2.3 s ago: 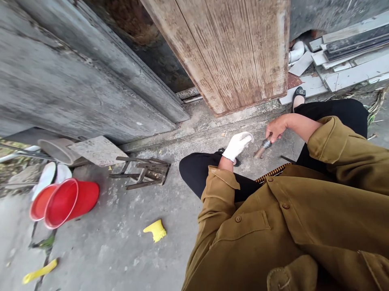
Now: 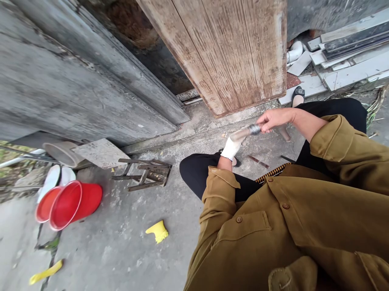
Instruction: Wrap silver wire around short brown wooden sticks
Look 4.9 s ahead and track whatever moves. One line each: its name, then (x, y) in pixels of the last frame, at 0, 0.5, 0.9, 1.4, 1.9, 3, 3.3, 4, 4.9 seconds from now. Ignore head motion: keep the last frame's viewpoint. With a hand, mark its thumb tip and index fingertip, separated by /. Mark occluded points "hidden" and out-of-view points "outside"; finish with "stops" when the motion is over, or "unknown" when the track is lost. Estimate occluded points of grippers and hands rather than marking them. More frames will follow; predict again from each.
bent brown wooden stick: (263, 127) (265, 123) (266, 136) (263, 112) (265, 118) (267, 96) (265, 113) (266, 105) (265, 103)
short dark brown wooden stick: (258, 162) (257, 159) (255, 155) (246, 158) (246, 156) (250, 158) (250, 167) (250, 157) (250, 160)
silver wire: (254, 129) (257, 125) (260, 141) (254, 113) (255, 120) (259, 88) (257, 115) (256, 103) (256, 97)
left hand: (248, 133)/(247, 138) (255, 139)/(255, 145) (247, 134)/(247, 137) (255, 139)/(256, 144) (247, 132)/(247, 137) (253, 136)/(253, 142) (251, 139)/(252, 144) (253, 137)/(253, 142) (250, 136)/(250, 141)
right hand: (261, 133)/(260, 133) (263, 128)/(264, 126) (269, 141)/(268, 140) (261, 118)/(261, 116) (261, 124)/(259, 125) (259, 99)/(261, 104) (262, 119)/(265, 117) (258, 110)/(261, 112) (256, 106)/(258, 110)

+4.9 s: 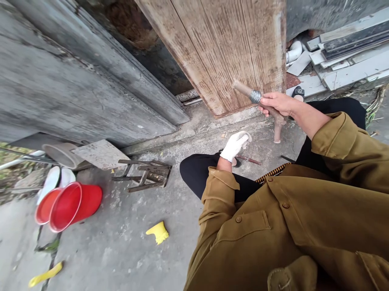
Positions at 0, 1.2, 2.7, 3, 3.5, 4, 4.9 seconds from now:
bent brown wooden stick: (265, 103) (265, 119) (265, 129) (265, 103) (269, 137) (268, 94) (263, 129)
short dark brown wooden stick: (250, 160) hidden (257, 153) (258, 157) (248, 153) (259, 149) (252, 150)
silver wire: (255, 97) (257, 120) (257, 134) (256, 100) (265, 142) (260, 85) (255, 133)
right hand: (256, 106)/(258, 110) (263, 123)/(265, 120) (264, 138)/(264, 137) (258, 108)/(260, 110) (272, 142)/(273, 141) (260, 97)/(260, 100) (262, 136)/(262, 135)

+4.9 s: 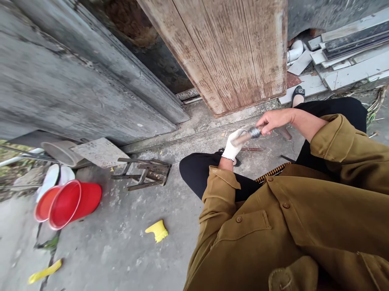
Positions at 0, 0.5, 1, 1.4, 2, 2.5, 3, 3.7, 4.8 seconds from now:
bent brown wooden stick: (264, 129) (267, 131) (265, 112) (267, 129) (264, 104) (270, 141) (263, 103) (261, 119) (262, 101)
short dark brown wooden stick: (252, 150) (257, 151) (256, 153) (256, 154) (253, 149) (250, 154) (246, 154) (244, 151) (244, 154)
silver wire: (255, 133) (263, 135) (255, 111) (262, 133) (255, 100) (266, 147) (254, 96) (251, 120) (254, 94)
right hand: (262, 136)/(263, 134) (269, 134)/(271, 133) (259, 118)/(260, 119) (268, 133)/(268, 132) (257, 108)/(257, 109) (274, 148)/(274, 145) (254, 103)/(257, 107) (257, 126)/(259, 126) (254, 102)/(261, 105)

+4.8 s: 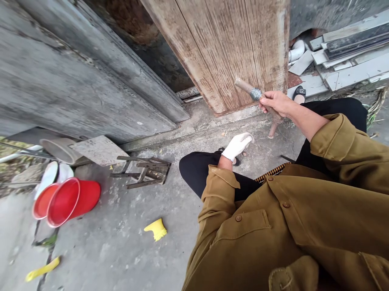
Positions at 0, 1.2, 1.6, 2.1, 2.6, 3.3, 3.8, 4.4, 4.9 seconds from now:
bent brown wooden stick: (263, 100) (267, 119) (268, 139) (265, 109) (267, 137) (269, 142) (262, 107) (268, 137) (262, 105)
short dark brown wooden stick: (244, 154) (254, 153) (251, 153) (257, 156) (258, 154) (251, 151) (251, 151) (243, 153) (248, 158)
silver wire: (255, 94) (260, 121) (263, 144) (256, 109) (261, 143) (264, 148) (252, 103) (262, 142) (253, 102)
left hand: (253, 137)/(253, 143) (255, 138)/(255, 144) (245, 131)/(246, 137) (256, 138)/(256, 144) (251, 135)/(251, 139) (254, 139)/(253, 143) (254, 136)/(255, 142) (247, 133)/(247, 137) (259, 140)/(258, 146)
right hand: (256, 101)/(262, 104) (266, 124)/(267, 122) (272, 144)/(271, 144) (261, 113)/(262, 113) (270, 145)/(271, 143) (274, 149)/(274, 147) (255, 109)/(257, 111) (270, 145)/(268, 145) (257, 109)/(257, 110)

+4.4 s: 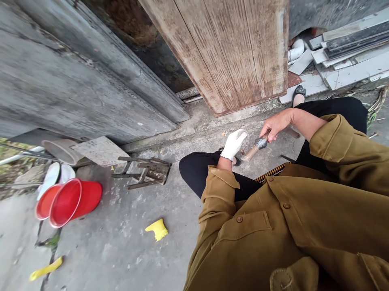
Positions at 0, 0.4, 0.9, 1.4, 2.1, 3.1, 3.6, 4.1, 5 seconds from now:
bent brown wooden stick: (267, 137) (262, 105) (268, 138) (260, 108) (266, 121) (266, 112) (266, 115) (266, 124) (264, 117)
short dark brown wooden stick: (243, 153) (248, 158) (251, 156) (255, 155) hidden (250, 156) (256, 151) (245, 152) (242, 148)
silver wire: (261, 142) (252, 102) (261, 143) (251, 106) (257, 124) (257, 113) (258, 117) (257, 127) (254, 118)
left hand: (247, 133)/(247, 137) (259, 140)/(258, 146) (249, 135)/(248, 139) (255, 136)/(255, 143) unknown
right hand: (270, 145)/(268, 145) (257, 109)/(256, 110) (270, 146)/(270, 144) (256, 114)/(254, 114) (265, 127)/(263, 127) (263, 120)/(260, 119) (263, 120)/(264, 118) (263, 131)/(261, 131) (262, 126)/(258, 125)

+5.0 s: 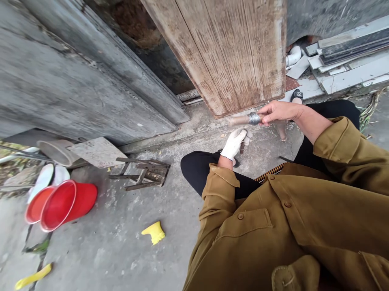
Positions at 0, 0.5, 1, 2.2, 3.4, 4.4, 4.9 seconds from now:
bent brown wooden stick: (264, 118) (268, 105) (266, 100) (259, 74) (267, 79) (257, 82) (244, 97)
short dark brown wooden stick: (242, 148) (255, 152) (256, 142) (237, 127) (241, 115) (252, 116) (240, 110)
silver wire: (254, 119) (258, 108) (258, 104) (251, 73) (258, 74) (249, 76) (235, 87)
left hand: (247, 130)/(249, 136) (260, 133)/(260, 134) (250, 112)/(251, 108) (246, 98)/(250, 108) (250, 93)/(251, 103) (248, 85)/(252, 90) (231, 80)/(242, 92)
right hand: (261, 126)/(258, 125) (266, 111)/(266, 109) (267, 103)/(261, 109) (255, 75)/(254, 81) (264, 83)/(264, 82) (253, 86)/(251, 83) (252, 90)/(247, 85)

